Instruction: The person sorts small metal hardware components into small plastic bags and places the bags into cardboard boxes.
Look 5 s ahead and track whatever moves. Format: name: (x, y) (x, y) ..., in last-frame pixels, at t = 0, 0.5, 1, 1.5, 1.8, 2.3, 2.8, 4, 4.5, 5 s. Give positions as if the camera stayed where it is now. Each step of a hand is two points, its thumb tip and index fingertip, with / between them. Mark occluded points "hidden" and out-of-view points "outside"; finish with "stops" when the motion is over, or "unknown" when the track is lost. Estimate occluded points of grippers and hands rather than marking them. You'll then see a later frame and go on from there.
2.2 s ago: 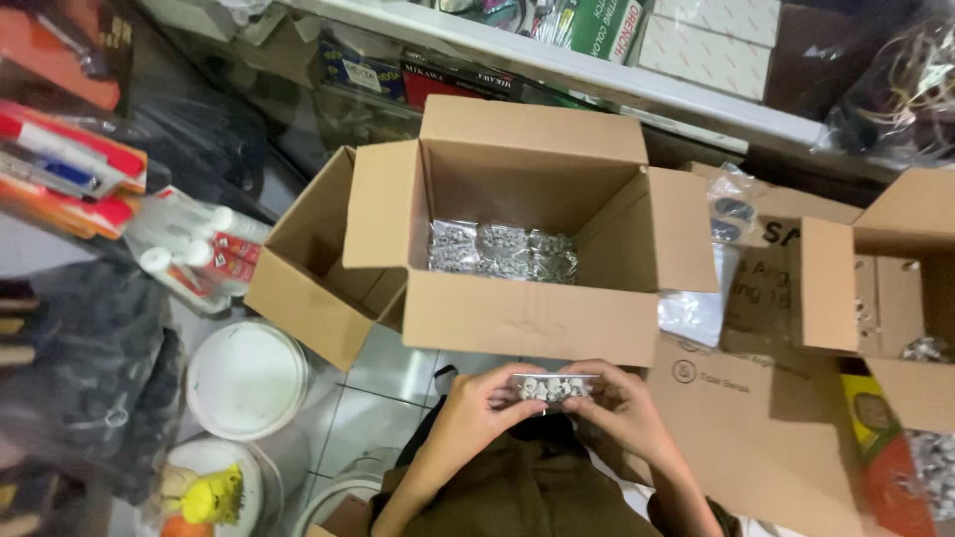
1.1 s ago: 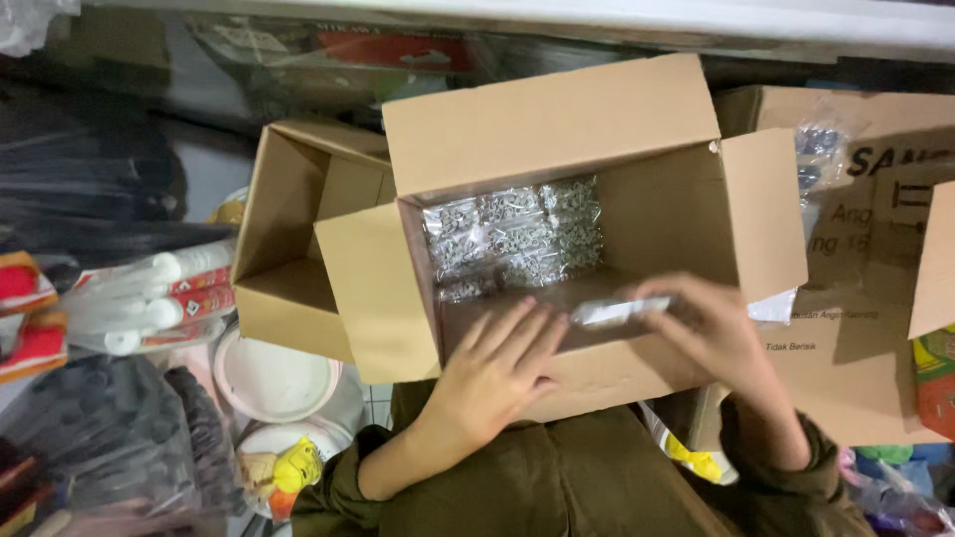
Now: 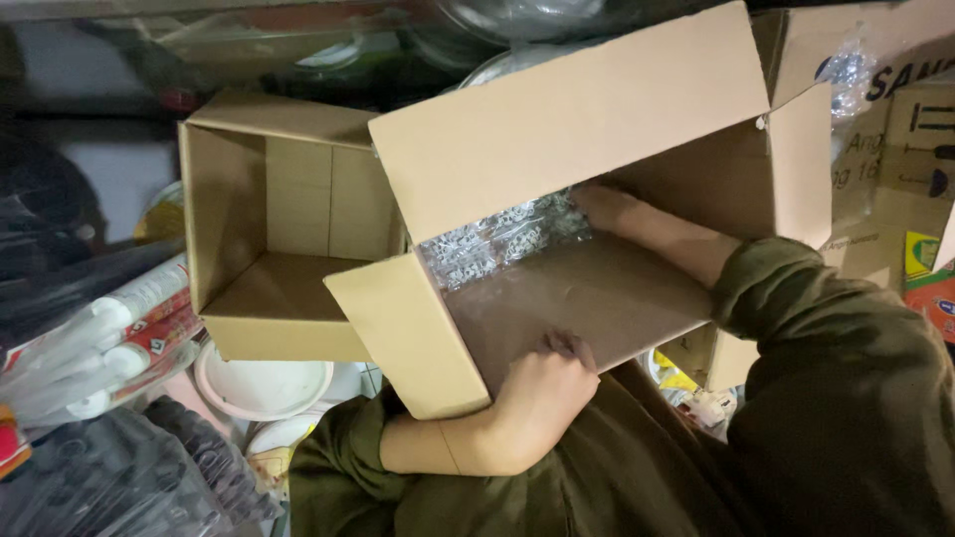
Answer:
small plastic bag filled with clips: (575, 213) (566, 210) (595, 227) (595, 227) (595, 227) (595, 227) hidden hidden hidden hidden
empty clear zip bag: hidden hidden hidden hidden hidden hidden (858, 267) (867, 333) (849, 311) (863, 331)
left hand: (557, 365)/(558, 332) (569, 372)/(556, 334) (588, 363)/(552, 346) (655, 475)/(668, 432) (845, 458)/(846, 424) (786, 349)/(801, 322) (823, 314)/(819, 283) (885, 301)/(883, 292) (852, 283)/(859, 257) (893, 316)/(909, 288)
right hand: (587, 204)/(575, 186) (583, 205)/(576, 193) (760, 222)/(731, 173) (788, 342)/(789, 321) (831, 369)/(827, 352) (829, 276)/(845, 246) (840, 379)/(841, 342) (871, 289)/(869, 274) (875, 290)/(884, 275) (863, 327)/(855, 316)

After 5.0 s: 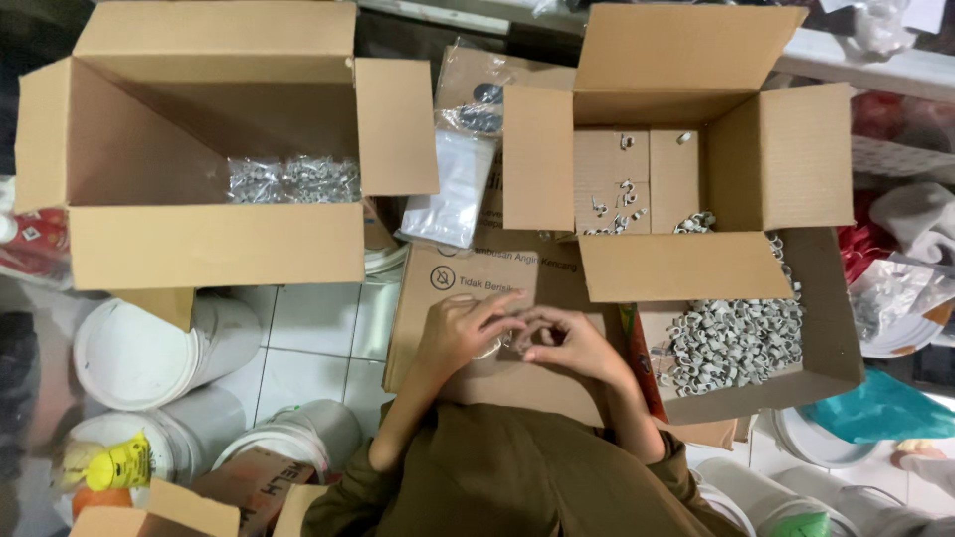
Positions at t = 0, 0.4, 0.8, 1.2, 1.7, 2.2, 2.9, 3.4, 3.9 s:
empty clear zip bag: (503, 340) (511, 334) (502, 331) (483, 320) (489, 339) (506, 327) (571, 330) (570, 349) (573, 350)
small open cardboard box with loose clips: (667, 164) (667, 164) (667, 164) (667, 164) (667, 164) (667, 164) (648, 208) (644, 222) (644, 226)
handful of white cable clips: (695, 222) (695, 222) (695, 222) (695, 222) (695, 222) (695, 222) (629, 254) (606, 271) (606, 270)
left hand: (520, 327)/(518, 292) (528, 370)/(511, 274) (513, 343)/(511, 300) (487, 345)/(487, 290) (495, 367)/(500, 318) (530, 344)/(525, 293) (591, 341)/(600, 282) (580, 360)/(600, 302) (583, 363)/(602, 304)
right hand: (525, 351)/(522, 340) (528, 332)/(513, 321) (514, 362)/(499, 325) (511, 339)/(500, 315) (495, 395)/(479, 352) (592, 400)/(581, 357) (649, 248)/(645, 230) (657, 255)/(656, 234) (654, 253)/(651, 235)

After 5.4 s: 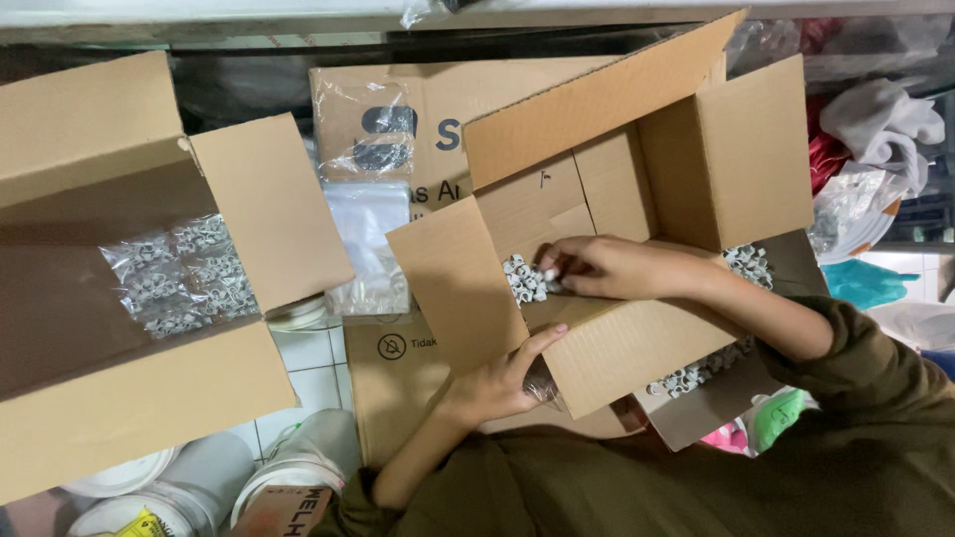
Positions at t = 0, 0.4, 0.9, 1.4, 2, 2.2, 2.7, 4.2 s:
handful of white cable clips: (527, 279) (521, 288) (524, 300) (530, 291) (537, 281) (571, 260) (522, 281) hidden
right hand: (565, 289)/(543, 268) (540, 308)/(502, 263) (530, 311)/(509, 289) (531, 317)/(516, 301) (541, 295)/(524, 284) (559, 250)/(562, 270) (526, 279)/(526, 271) (542, 294)/(524, 269)

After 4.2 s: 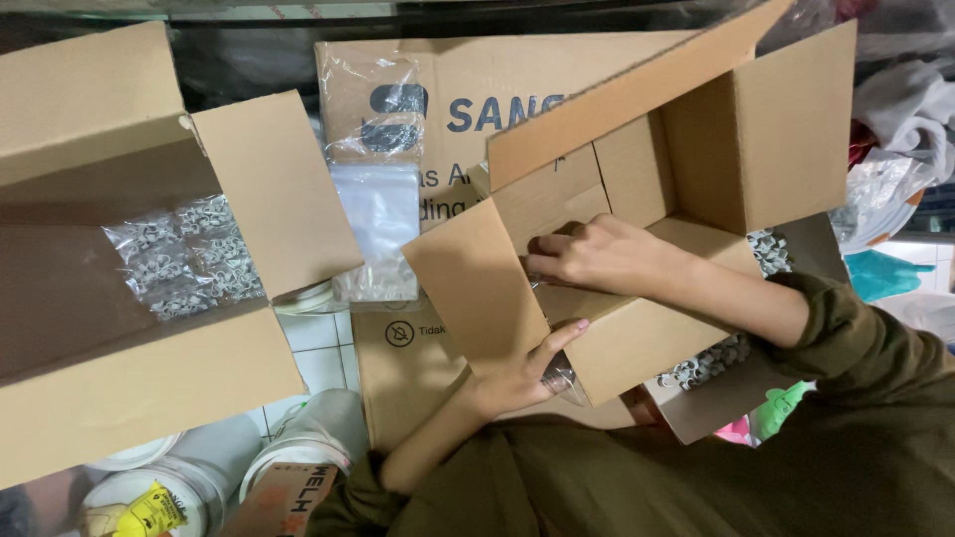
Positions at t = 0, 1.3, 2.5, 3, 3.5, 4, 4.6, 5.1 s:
handful of white cable clips: hidden (540, 272) (542, 269) (562, 261) (571, 260) (559, 269) (560, 267) (541, 280)
right hand: (554, 281)/(536, 255) (535, 271)/(538, 252) (551, 281)/(547, 253) (557, 262)/(547, 250) (577, 267)/(572, 259) (569, 272)/(556, 262) (563, 284)/(551, 273) (553, 288)/(522, 284)

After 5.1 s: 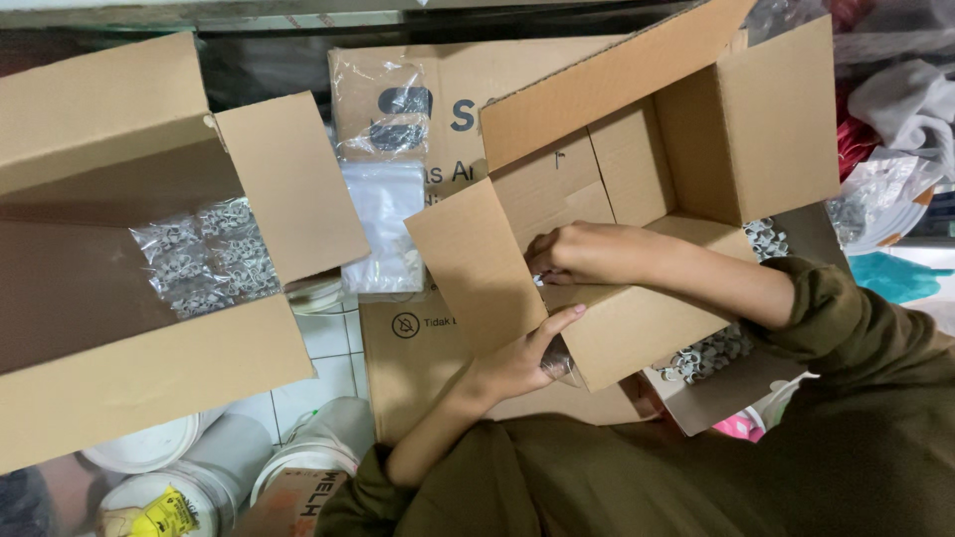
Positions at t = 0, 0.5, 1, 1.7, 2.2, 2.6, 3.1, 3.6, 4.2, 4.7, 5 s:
empty clear zip bag: (558, 361) (560, 360) (560, 362) (559, 359) (557, 360) (558, 361) (544, 333) (483, 355) (448, 363) (519, 374) (550, 347)
handful of white cable clips: (543, 274) (551, 259) (598, 215) (616, 193) (599, 236) (589, 241) (746, 310) (536, 331) (503, 321) (519, 303) (519, 303)
left hand: (571, 371)/(581, 309) (571, 373)/(580, 309) (573, 372)/(581, 310) (571, 370)/(580, 309) (570, 371)/(579, 308) (570, 370)/(579, 310) (576, 358)/(568, 277) (506, 368)/(492, 297) (456, 379)/(436, 330) (535, 373)/(538, 320) (553, 352)/(569, 312)
right hand: (556, 282)/(526, 278) (540, 277)/(526, 268) (574, 202)/(564, 206) (591, 209)/(611, 206) (603, 245)/(599, 221) (608, 239)/(590, 219) (748, 321)/(728, 310) (533, 336)/(534, 311) (481, 325)/(488, 294) (665, 421)/(640, 381) (633, 243)/(610, 209)

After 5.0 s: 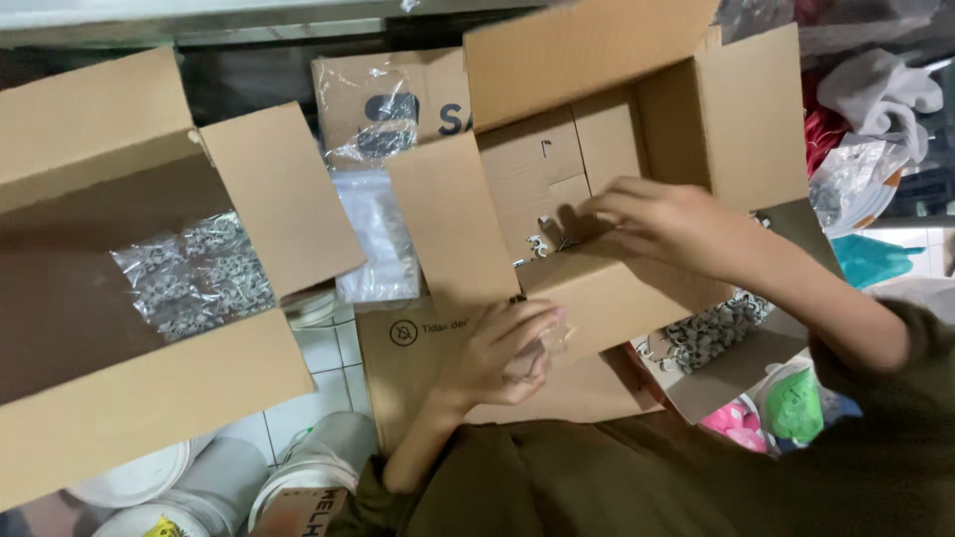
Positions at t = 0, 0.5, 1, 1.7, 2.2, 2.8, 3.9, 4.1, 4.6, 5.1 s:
empty clear zip bag: (537, 348) (528, 353) (528, 351) (467, 379) (465, 383) (458, 381) (481, 394) (485, 388) (484, 402) (488, 394)
small open cardboard box with loose clips: (597, 179) (591, 188) (593, 186) (601, 141) stops
small pinch of white cable clips: (539, 242) (513, 248) (600, 213) (586, 398) hidden hidden hidden hidden hidden hidden
single white cable clip: hidden hidden hidden hidden hidden (532, 336) (532, 336) (532, 336) (535, 327) (554, 326)
left hand: (541, 353)/(554, 312) (538, 346)/(552, 316) (536, 349)/(552, 318) (478, 385)/(478, 351) (484, 386)/(478, 344) (483, 389)/(463, 351) (507, 406)/(474, 349) (504, 403)/(474, 359) (509, 412)/(482, 371) (508, 412)/(487, 364)
right hand: (611, 242)/(588, 211) (549, 253)/(521, 251) (602, 223)/(591, 211) (587, 397)/(584, 385) (565, 293)/(568, 283) (539, 294)/(543, 278) (515, 440)/(509, 426) (536, 391)/(529, 377) (537, 336)/(543, 317) (555, 329)/(554, 317)

